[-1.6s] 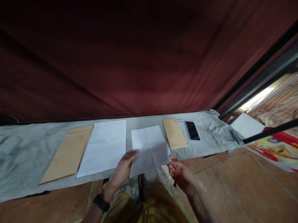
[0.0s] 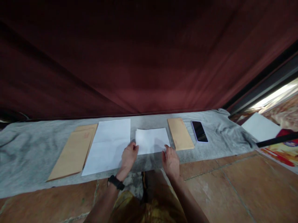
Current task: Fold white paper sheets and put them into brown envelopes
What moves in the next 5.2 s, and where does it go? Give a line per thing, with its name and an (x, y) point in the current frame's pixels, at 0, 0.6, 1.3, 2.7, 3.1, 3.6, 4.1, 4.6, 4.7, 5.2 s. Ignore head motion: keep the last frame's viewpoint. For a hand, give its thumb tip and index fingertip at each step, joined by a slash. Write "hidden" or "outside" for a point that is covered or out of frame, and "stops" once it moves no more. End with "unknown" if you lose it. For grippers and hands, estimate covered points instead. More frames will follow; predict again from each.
left hand: (136, 147)/(136, 149) (136, 146)/(136, 145) (145, 154)/(147, 147) (149, 166)/(144, 154) (148, 166)/(145, 155) (147, 166)/(141, 155) (154, 163)/(150, 151) (152, 164)/(153, 153) (152, 164)/(151, 153) (141, 156)/(139, 149)
right hand: (163, 152)/(163, 146) (155, 156)/(154, 147) (156, 157)/(154, 147) (165, 162)/(167, 151) (152, 163)/(152, 151) (165, 161)/(165, 150) (165, 160)/(165, 151) (157, 161)/(156, 152) (160, 161)/(159, 151) (164, 161)/(164, 151)

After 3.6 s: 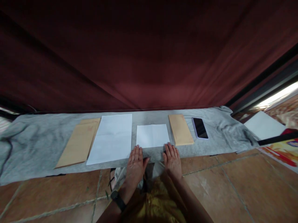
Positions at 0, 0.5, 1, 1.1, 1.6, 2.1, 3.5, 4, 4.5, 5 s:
white paper sheet: (153, 136) (152, 136) (153, 135) (153, 135) (153, 135) (153, 135) (156, 152) (155, 149) stops
left hand: (147, 159)/(142, 149) (154, 156)/(150, 145) (152, 157)/(153, 147) (153, 157)/(151, 147) (141, 149)/(140, 143) (142, 141)/(140, 142) (143, 168)/(150, 165) (131, 162)/(142, 150) (160, 152)/(165, 147) (136, 156)/(144, 149)
right hand: (165, 155)/(165, 145) (164, 155)/(165, 145) (157, 155)/(156, 146) (160, 155)/(160, 145) (164, 155)/(164, 145) (164, 155)/(164, 145) (166, 162)/(163, 152) (165, 158)/(161, 149) (168, 155)/(161, 148) (168, 155)/(163, 148)

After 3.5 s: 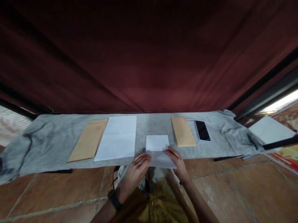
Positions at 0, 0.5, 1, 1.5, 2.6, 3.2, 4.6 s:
white paper sheet: (158, 151) (157, 148) (157, 148) (157, 149) (156, 142) stops
left hand: (146, 166)/(152, 163) (134, 160)/(145, 149) (162, 152)/(167, 147) (139, 155)/(147, 148) (145, 149)/(145, 150) stops
right hand: (167, 162)/(165, 152) (167, 158)/(163, 149) (170, 155)/(163, 148) (170, 155)/(165, 149) (168, 148)/(167, 147) (167, 146)/(167, 146) (166, 149)/(164, 141)

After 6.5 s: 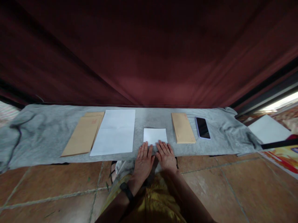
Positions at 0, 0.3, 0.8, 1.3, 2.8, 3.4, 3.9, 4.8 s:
left hand: (152, 156)/(152, 146) (152, 157)/(151, 146) (152, 157)/(152, 146) (148, 158)/(151, 146) (154, 144)/(149, 134) (150, 143)/(150, 134) (146, 145)/(145, 136) (148, 144)/(154, 140)
right hand: (158, 153)/(156, 144) (163, 154)/(162, 144) (162, 154)/(163, 144) (159, 153)/(159, 144) (164, 154)/(163, 145) (154, 140)/(153, 133) (162, 142)/(162, 134) (162, 144)/(157, 137)

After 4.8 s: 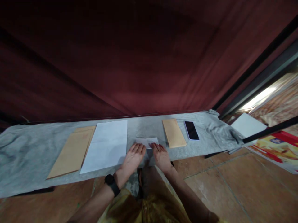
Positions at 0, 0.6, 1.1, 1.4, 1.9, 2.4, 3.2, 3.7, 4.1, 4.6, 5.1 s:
left hand: (141, 153)/(146, 148) (140, 153)/(138, 153) (139, 146)/(138, 144) (137, 146)/(135, 142) (151, 164)/(154, 154) (153, 165)/(154, 155) (153, 166)/(155, 156) (148, 169)/(148, 156) (151, 169)/(150, 156) (149, 168)/(148, 156) (153, 167)/(152, 155)
right hand: (155, 151)/(150, 145) (152, 152)/(150, 152) unknown

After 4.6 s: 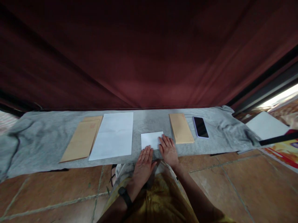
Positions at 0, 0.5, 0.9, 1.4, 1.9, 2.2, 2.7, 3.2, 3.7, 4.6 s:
left hand: (154, 161)/(153, 150) (158, 160)/(158, 149) (157, 161)/(158, 149) (157, 162)/(160, 150) (153, 162)/(152, 150) (150, 162)/(149, 150) (155, 161)/(157, 150) (156, 160)/(159, 149) (157, 160)/(158, 149) (154, 147)/(152, 138)
right hand: (160, 146)/(159, 138) (160, 146)/(159, 138) (163, 146)/(161, 138) (163, 151)/(162, 143) (164, 157)/(163, 147) (164, 157)/(163, 147) (164, 155)/(162, 147) (159, 143)/(158, 137) (159, 142)/(159, 135) (158, 147)/(160, 137)

